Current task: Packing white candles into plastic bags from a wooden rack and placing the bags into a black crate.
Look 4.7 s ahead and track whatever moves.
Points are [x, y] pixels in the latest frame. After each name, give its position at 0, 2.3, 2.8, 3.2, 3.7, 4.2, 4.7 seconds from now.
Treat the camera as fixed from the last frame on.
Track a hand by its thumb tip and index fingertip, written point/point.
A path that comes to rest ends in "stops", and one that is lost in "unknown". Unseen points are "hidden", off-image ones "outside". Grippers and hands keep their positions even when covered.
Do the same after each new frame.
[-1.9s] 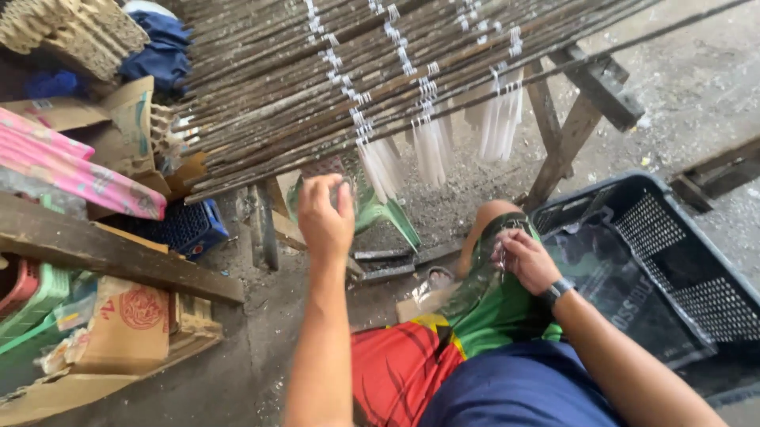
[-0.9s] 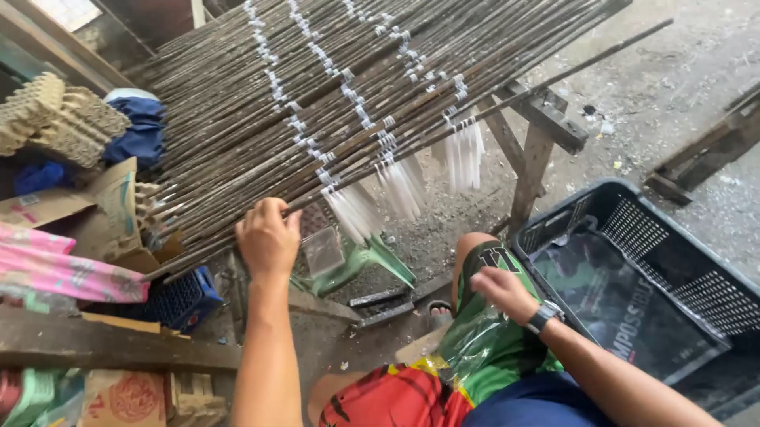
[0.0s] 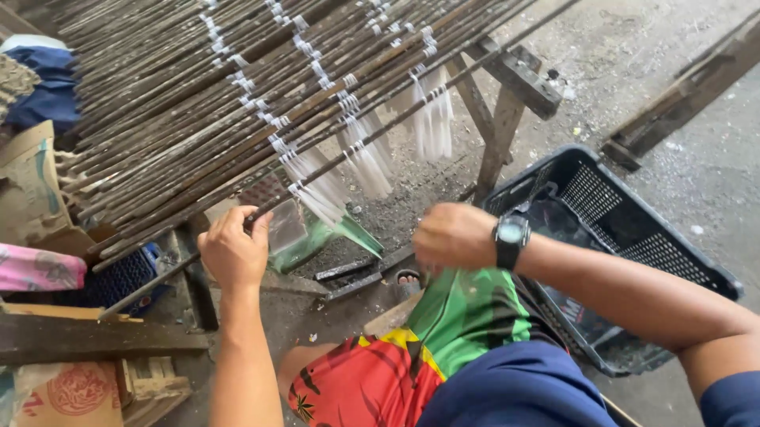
clear plastic bag: [457, 297] hidden [393, 318] [383, 309] [389, 312] stops
long wooden rod: [368, 140] [348, 147] stops
left hand: [271, 216]/[254, 216] [268, 210]/[264, 210] [342, 289]/[308, 279] [286, 257]/[261, 243] [369, 321]/[367, 314] [367, 319]/[362, 311] [356, 308]/[341, 296]

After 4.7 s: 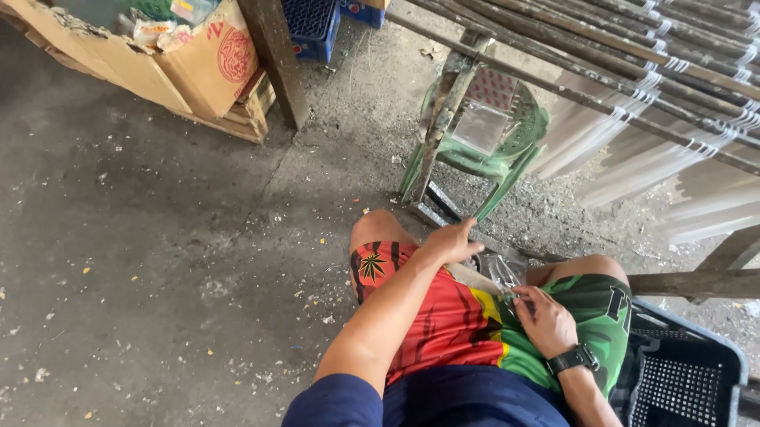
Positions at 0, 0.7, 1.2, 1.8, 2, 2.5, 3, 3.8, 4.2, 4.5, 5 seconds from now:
clear plastic bag: [501, 275] [550, 279] [548, 278] [545, 274] [545, 275] [545, 282] [534, 290] [538, 277] [539, 271] [534, 268] [544, 279]
left hand: [481, 243]/[472, 221] [488, 146]/[485, 117] [483, 161]/[492, 134] [487, 164]/[491, 134] [494, 189]/[499, 159] [477, 245]/[468, 235] [523, 298]/[525, 277] [491, 238]/[499, 236] [484, 233]/[491, 229] [473, 219]/[489, 228] [494, 242]/[493, 242]
right hand: [518, 301]/[514, 290] [588, 277]/[585, 271] [586, 276]/[582, 272] [583, 274]/[581, 272] [579, 277]/[578, 273] [562, 301]/[575, 287] [552, 310]/[556, 306] [588, 305]/[601, 289] [588, 304]/[601, 290] [590, 305]/[600, 295] [613, 308]/[611, 304]

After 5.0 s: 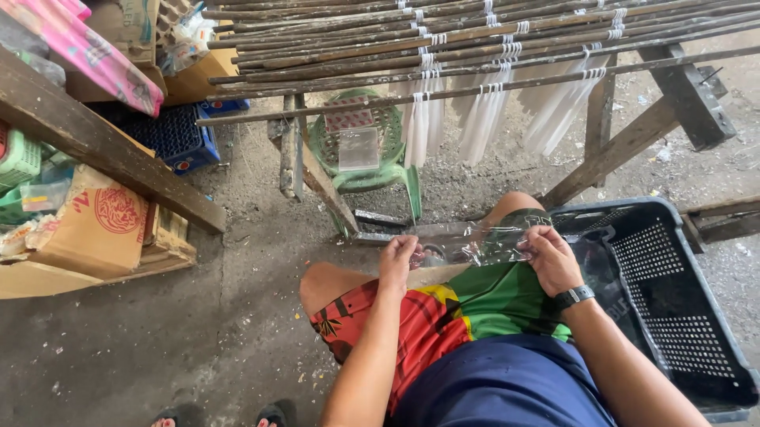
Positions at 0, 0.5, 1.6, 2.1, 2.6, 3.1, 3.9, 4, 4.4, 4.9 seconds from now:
clear plastic bag: [469, 244] [468, 242] [506, 257] [537, 241] [621, 173] [625, 144] [593, 181] [585, 181] [602, 160] [626, 131]
long wooden rod: [487, 89] [487, 89] [487, 89] [487, 89] [487, 89] [487, 89] [487, 89] [487, 89] [487, 89] [492, 74]
bunch of white candles: [564, 113] [564, 113] [564, 113] [564, 113] [564, 104] [550, 152] [564, 150] [566, 151] [568, 155] [699, 97]
left hand: [414, 239]/[413, 239] [414, 238]/[415, 240] [408, 251]/[405, 263] [544, 223]/[527, 222] [573, 108]/[564, 90] [585, 140]/[590, 137] [586, 167]/[580, 161] [596, 175]/[584, 166] [547, 132]/[541, 112] [493, 68]/[483, 64]
right hand: [532, 235]/[529, 232] [535, 232]/[532, 231] [542, 226]/[542, 230] [542, 211]/[549, 209] [654, 162]/[660, 163] [657, 115]/[663, 118] [598, 134]/[589, 127] [580, 131]/[571, 132] [574, 128]/[567, 132] [726, 54]/[709, 60]

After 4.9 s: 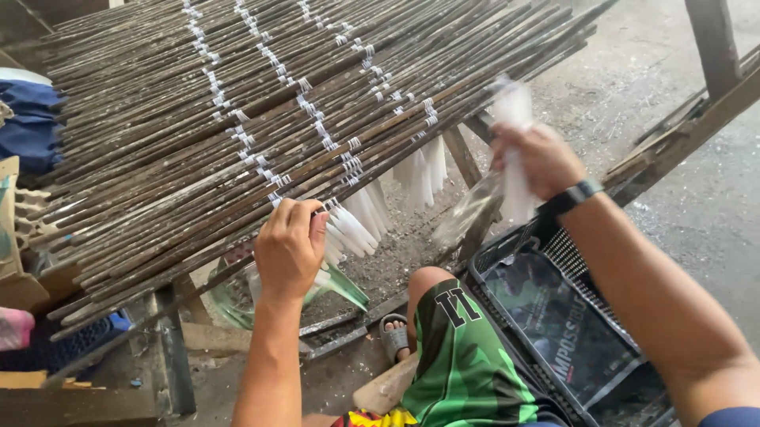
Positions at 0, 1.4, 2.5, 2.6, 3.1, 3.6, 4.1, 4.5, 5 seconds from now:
clear plastic bag: [469, 211] [547, 113] [433, 297] [446, 296] [474, 294] [453, 269] [441, 268] [450, 252] [442, 285]
long wooden rod: [344, 192] [372, 186] [326, 217] stops
bunch of white candles: [515, 152] [610, 108] [476, 290] [477, 310] [432, 277] [391, 256] [402, 265] [405, 267] [440, 347]
left hand: [324, 213]/[317, 209] [317, 213]/[316, 217] [502, 330]/[491, 324] [491, 349]/[493, 337] [461, 308]/[437, 288] [432, 280]/[405, 270] [438, 277]/[437, 282] [436, 280]/[435, 285] [461, 373]/[454, 383]
right hand: [505, 133]/[498, 138] [660, 22]/[649, 35] [493, 231]/[466, 226] [518, 224]/[484, 217] [494, 252]/[453, 245] [483, 270]/[481, 261] [458, 272]/[453, 265] [464, 269]/[465, 263] [459, 288]/[451, 283]

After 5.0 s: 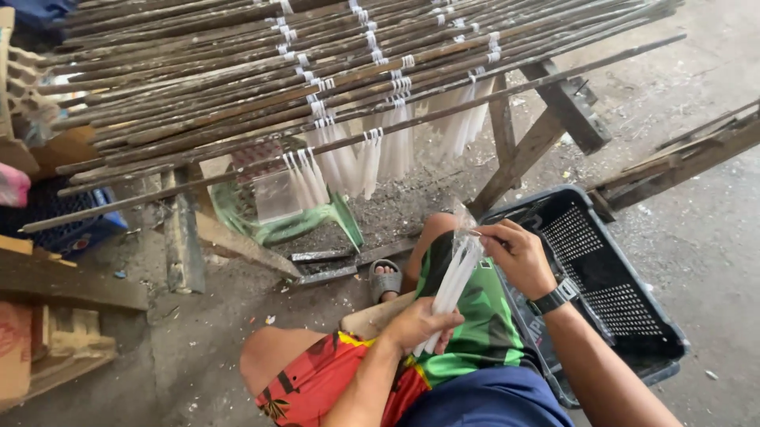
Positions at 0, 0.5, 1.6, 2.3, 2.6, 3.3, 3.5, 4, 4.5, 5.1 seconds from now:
clear plastic bag: [465, 231] [478, 226] [499, 246] [511, 243] [533, 243] [541, 227] [574, 234] [572, 259] [491, 254] [514, 230]
bunch of white candles: [451, 288] [457, 298] [500, 246] [510, 253] [524, 251] [537, 237] [568, 240] [568, 259] [488, 254] [510, 231]
left hand: [466, 316]/[455, 324] [473, 313]/[465, 318] [484, 252]/[481, 246] [499, 216]/[483, 200] [503, 271]/[491, 260] [538, 249]/[530, 248] [554, 250]/[545, 246] [545, 226]/[533, 215] [540, 212]/[526, 216] [530, 213]/[519, 219]
right hand: [483, 238]/[475, 231] [477, 256]/[467, 248] [517, 233]/[508, 226] [499, 247]/[496, 234] [528, 249]/[518, 221] [549, 240]/[542, 224] [576, 227]/[570, 216] [574, 252]/[575, 251] [498, 267]/[497, 269] [496, 253]/[499, 239]

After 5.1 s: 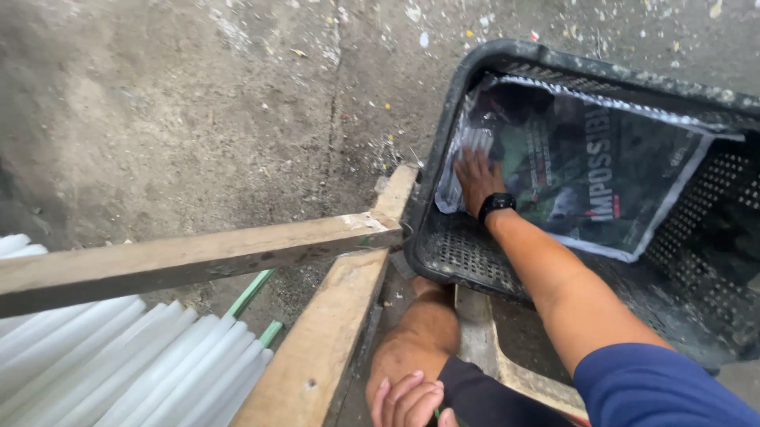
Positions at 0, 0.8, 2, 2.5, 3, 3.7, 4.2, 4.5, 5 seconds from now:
clear plastic bag: [461, 166] outside hidden hidden hidden hidden hidden hidden hidden
bunch of white candles: [458, 172] outside hidden hidden hidden hidden hidden hidden hidden
left hand: [445, 408]/[442, 395] outside outside outside outside outside outside outside outside
right hand: [471, 187]/[458, 161] [497, 291]/[490, 267] outside outside outside outside outside outside outside

